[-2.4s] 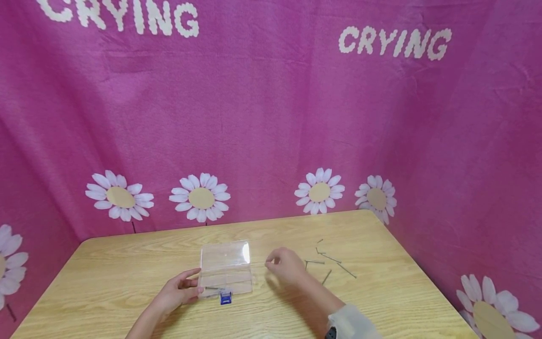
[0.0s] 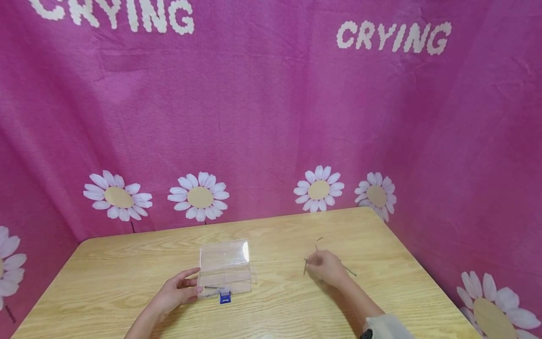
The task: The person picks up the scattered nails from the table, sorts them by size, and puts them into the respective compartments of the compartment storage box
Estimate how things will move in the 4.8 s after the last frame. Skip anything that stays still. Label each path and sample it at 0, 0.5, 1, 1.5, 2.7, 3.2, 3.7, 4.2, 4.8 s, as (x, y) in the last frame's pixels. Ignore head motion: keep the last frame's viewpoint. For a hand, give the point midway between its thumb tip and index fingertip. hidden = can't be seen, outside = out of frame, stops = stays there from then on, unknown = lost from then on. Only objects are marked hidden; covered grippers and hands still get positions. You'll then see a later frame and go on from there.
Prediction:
long silver nail: (305, 267) (305, 267) (305, 269) (305, 269) (307, 267) (304, 262) (297, 262) (287, 261) (277, 261)
right hand: (309, 260) (307, 259) (306, 261) (309, 262) (313, 264) (310, 259) (302, 259) (294, 258) (284, 257)

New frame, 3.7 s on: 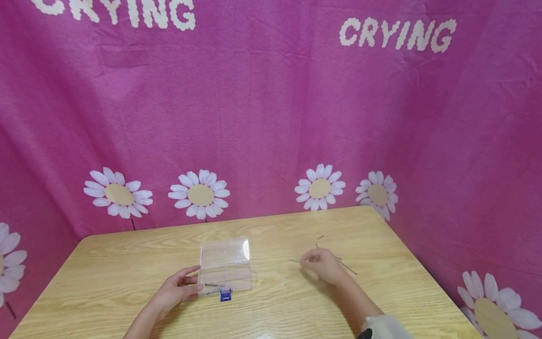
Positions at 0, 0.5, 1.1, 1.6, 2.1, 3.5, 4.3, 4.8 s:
long silver nail: (297, 261) (288, 260) (278, 260) (267, 260) (257, 262) (229, 275) (214, 281) (212, 283)
right hand: (302, 258) (295, 256) (284, 255) (276, 256) (265, 258) (239, 270) (226, 275) (223, 278)

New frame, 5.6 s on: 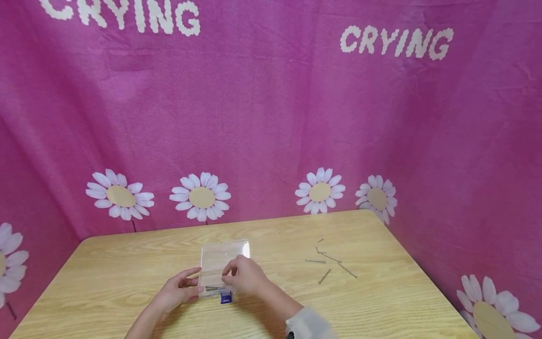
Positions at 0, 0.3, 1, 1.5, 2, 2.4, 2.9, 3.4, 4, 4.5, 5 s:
long silver nail: (347, 270) (347, 270) (347, 270) (347, 270) (346, 270) (346, 269) (345, 269) (346, 270) (345, 268) (336, 261) (325, 262)
right hand: (229, 273) (242, 269) (266, 264) (283, 260) (313, 255) (336, 258) (348, 268) (350, 269) (349, 264) (340, 259) (329, 258)

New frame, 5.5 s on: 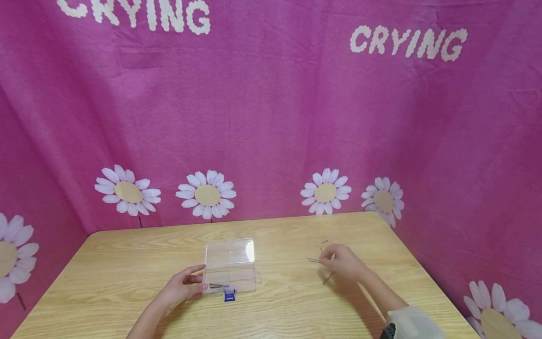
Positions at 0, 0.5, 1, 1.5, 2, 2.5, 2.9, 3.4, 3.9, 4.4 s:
long silver nail: (317, 261) (305, 260) (294, 262) (286, 261) (272, 264) (256, 270) (246, 275) (239, 278) (239, 280) (240, 284)
right hand: (321, 257) (310, 256) (300, 257) (292, 257) (279, 260) (265, 266) (256, 271) (250, 274) (249, 276) (251, 270)

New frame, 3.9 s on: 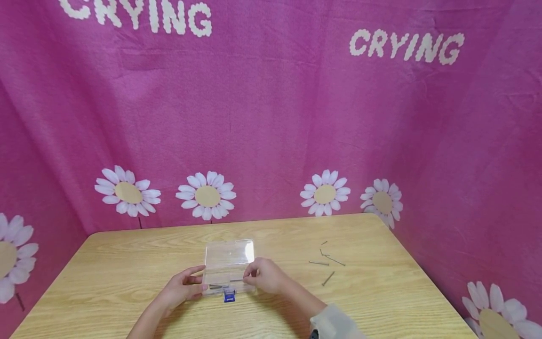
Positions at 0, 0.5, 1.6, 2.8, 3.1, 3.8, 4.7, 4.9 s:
long silver nail: (328, 279) (328, 279) (328, 279) (328, 279) (329, 278) (328, 278) (310, 268) (304, 268)
right hand: (249, 276) (251, 271) (297, 262) (329, 269) (330, 271) (329, 272) (314, 263) (308, 263)

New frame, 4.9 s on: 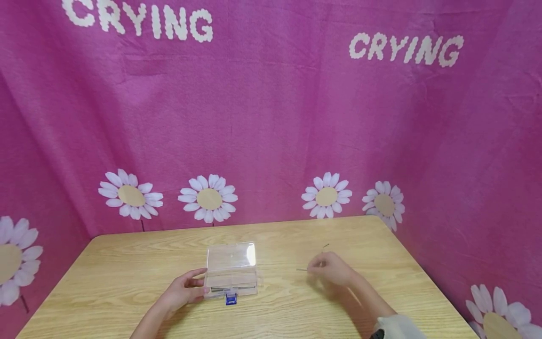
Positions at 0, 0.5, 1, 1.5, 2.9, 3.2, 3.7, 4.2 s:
long silver nail: (305, 270) (293, 269) (279, 270) (263, 274) (242, 284) stops
right hand: (309, 265) (298, 264) (285, 266) (270, 270) (250, 275) (259, 267) (291, 257) (320, 254)

